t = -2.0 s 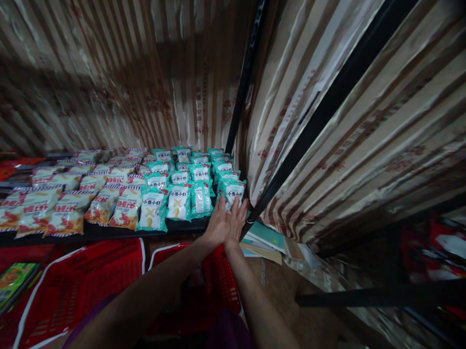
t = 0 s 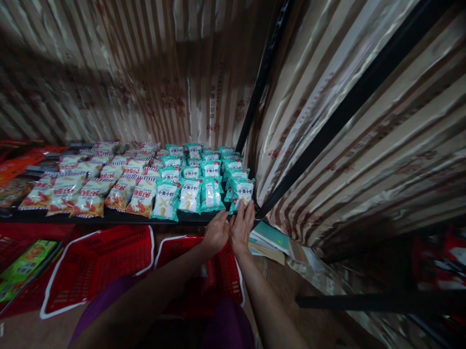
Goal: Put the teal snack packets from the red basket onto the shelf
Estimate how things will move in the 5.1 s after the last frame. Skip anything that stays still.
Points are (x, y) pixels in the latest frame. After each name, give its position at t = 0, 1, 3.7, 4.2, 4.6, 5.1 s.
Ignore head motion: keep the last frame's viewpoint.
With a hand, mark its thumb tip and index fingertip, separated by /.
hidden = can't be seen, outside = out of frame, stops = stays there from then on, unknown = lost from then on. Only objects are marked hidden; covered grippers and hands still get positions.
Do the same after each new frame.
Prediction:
teal snack packet: (243, 193) (244, 196) (239, 178) stops
left hand: (226, 221)/(230, 214) (186, 265)/(193, 266) unknown

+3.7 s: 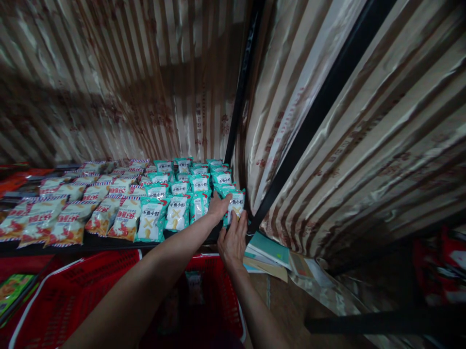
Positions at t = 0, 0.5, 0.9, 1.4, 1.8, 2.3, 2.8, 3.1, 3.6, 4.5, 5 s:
teal snack packet with back label: (199, 207) (199, 207) (199, 207) (199, 207) (199, 207) (200, 206) (202, 200) stops
right hand: (226, 228)/(234, 211) (228, 230)/(235, 211) (230, 230)/(235, 211) (227, 233)/(238, 216) (216, 235)/(220, 216) (203, 211)/(215, 204) (208, 208)/(216, 198) (210, 206)/(215, 197) (207, 212)/(211, 196) (204, 216)/(210, 200) (204, 225)/(207, 211)

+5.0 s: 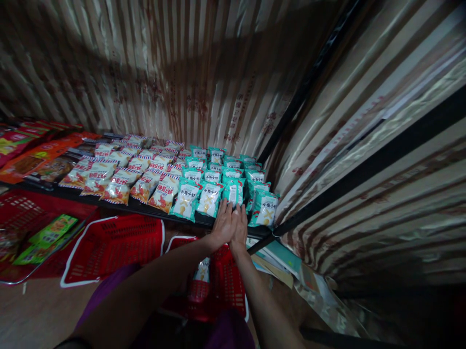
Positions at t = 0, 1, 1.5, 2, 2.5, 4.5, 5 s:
left hand: (236, 212)/(233, 203) (218, 225)/(219, 213) (221, 220)/(221, 208) (220, 213)/(224, 201) (221, 215)/(227, 202) unknown

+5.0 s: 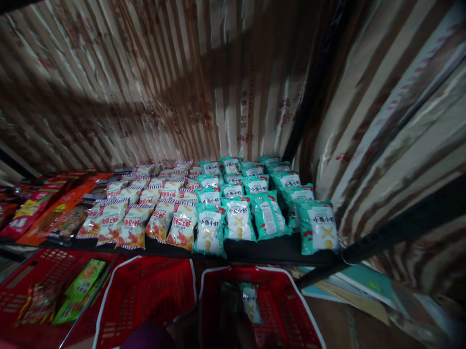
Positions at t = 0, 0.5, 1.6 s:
teal snack packet: (250, 302) (251, 307) (261, 331)

